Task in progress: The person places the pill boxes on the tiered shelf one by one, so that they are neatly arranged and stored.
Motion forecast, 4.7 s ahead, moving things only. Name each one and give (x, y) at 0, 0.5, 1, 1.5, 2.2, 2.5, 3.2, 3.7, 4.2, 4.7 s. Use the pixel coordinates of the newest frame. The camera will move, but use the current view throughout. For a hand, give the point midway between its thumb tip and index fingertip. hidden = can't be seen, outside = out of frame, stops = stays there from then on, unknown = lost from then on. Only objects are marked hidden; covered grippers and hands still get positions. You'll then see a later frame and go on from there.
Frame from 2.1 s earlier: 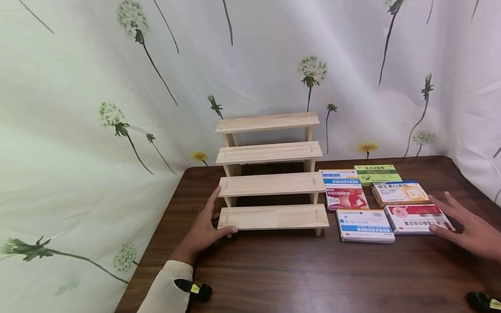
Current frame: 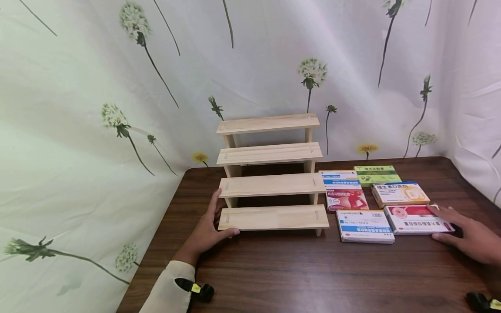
red and white pill box: (419, 219) (419, 219) (420, 221) (422, 220) (423, 217) (427, 215) (423, 203) (414, 185) (397, 164) (388, 142)
right hand: (420, 217) (421, 218) (422, 219) (425, 217) (429, 217) (429, 213) (427, 202) (417, 188) (401, 168) (390, 144)

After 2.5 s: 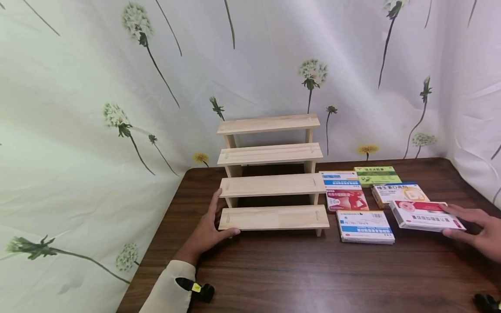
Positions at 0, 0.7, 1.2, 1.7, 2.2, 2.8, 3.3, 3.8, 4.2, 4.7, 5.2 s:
red and white pill box: (427, 216) (423, 203) (414, 186) (397, 164) (388, 143) (364, 122) (339, 115) (313, 115) (298, 118) (272, 114) (255, 114)
right hand: (429, 214) (427, 203) (417, 188) (401, 168) (390, 145) (366, 123) (341, 115) (315, 115) (299, 118) (273, 115) (257, 113)

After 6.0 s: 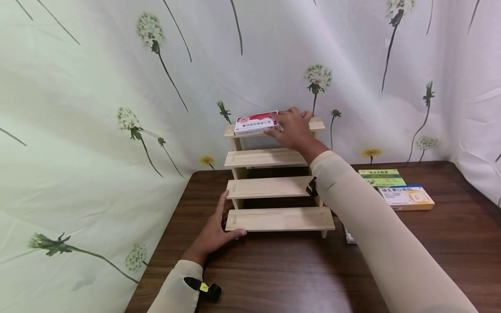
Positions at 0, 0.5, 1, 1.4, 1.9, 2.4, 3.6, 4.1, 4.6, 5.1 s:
right hand: (256, 122) (253, 124) (253, 124) (257, 122) (264, 125) (282, 122) (322, 149) (340, 164) (355, 179) (368, 194)

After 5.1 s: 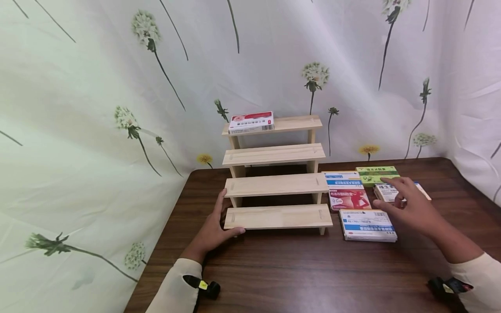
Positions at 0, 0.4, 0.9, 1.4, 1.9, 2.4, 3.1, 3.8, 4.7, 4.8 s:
right hand: (365, 191) (367, 204) (369, 217) (369, 223) (370, 227) (371, 227) (371, 229) (372, 228) (377, 226) (377, 227)

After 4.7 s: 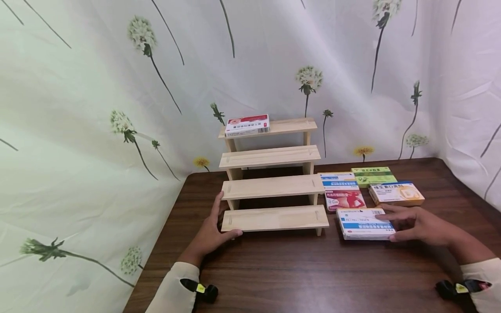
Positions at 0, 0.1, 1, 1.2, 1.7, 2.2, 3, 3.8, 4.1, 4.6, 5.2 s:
white pill box with blue stripe: (366, 223) (366, 224) (364, 218) (365, 213) (366, 196) (361, 177) (348, 137) (328, 118) (321, 116) (310, 118) (298, 119)
right hand: (372, 226) (373, 226) (372, 221) (372, 217) (374, 200) (370, 182) (354, 140) (331, 120) (324, 117) (313, 116) (300, 118)

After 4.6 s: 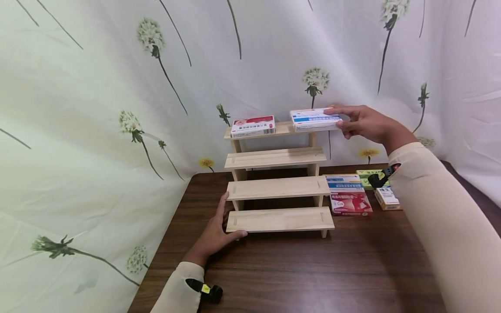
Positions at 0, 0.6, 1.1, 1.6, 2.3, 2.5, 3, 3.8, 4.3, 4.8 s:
white pill box with blue stripe: (316, 119) (304, 120) (300, 120) stops
right hand: (319, 118) (306, 119) (301, 118) (302, 119) (301, 120) (301, 120) (305, 120) (324, 125) (335, 136) (345, 151)

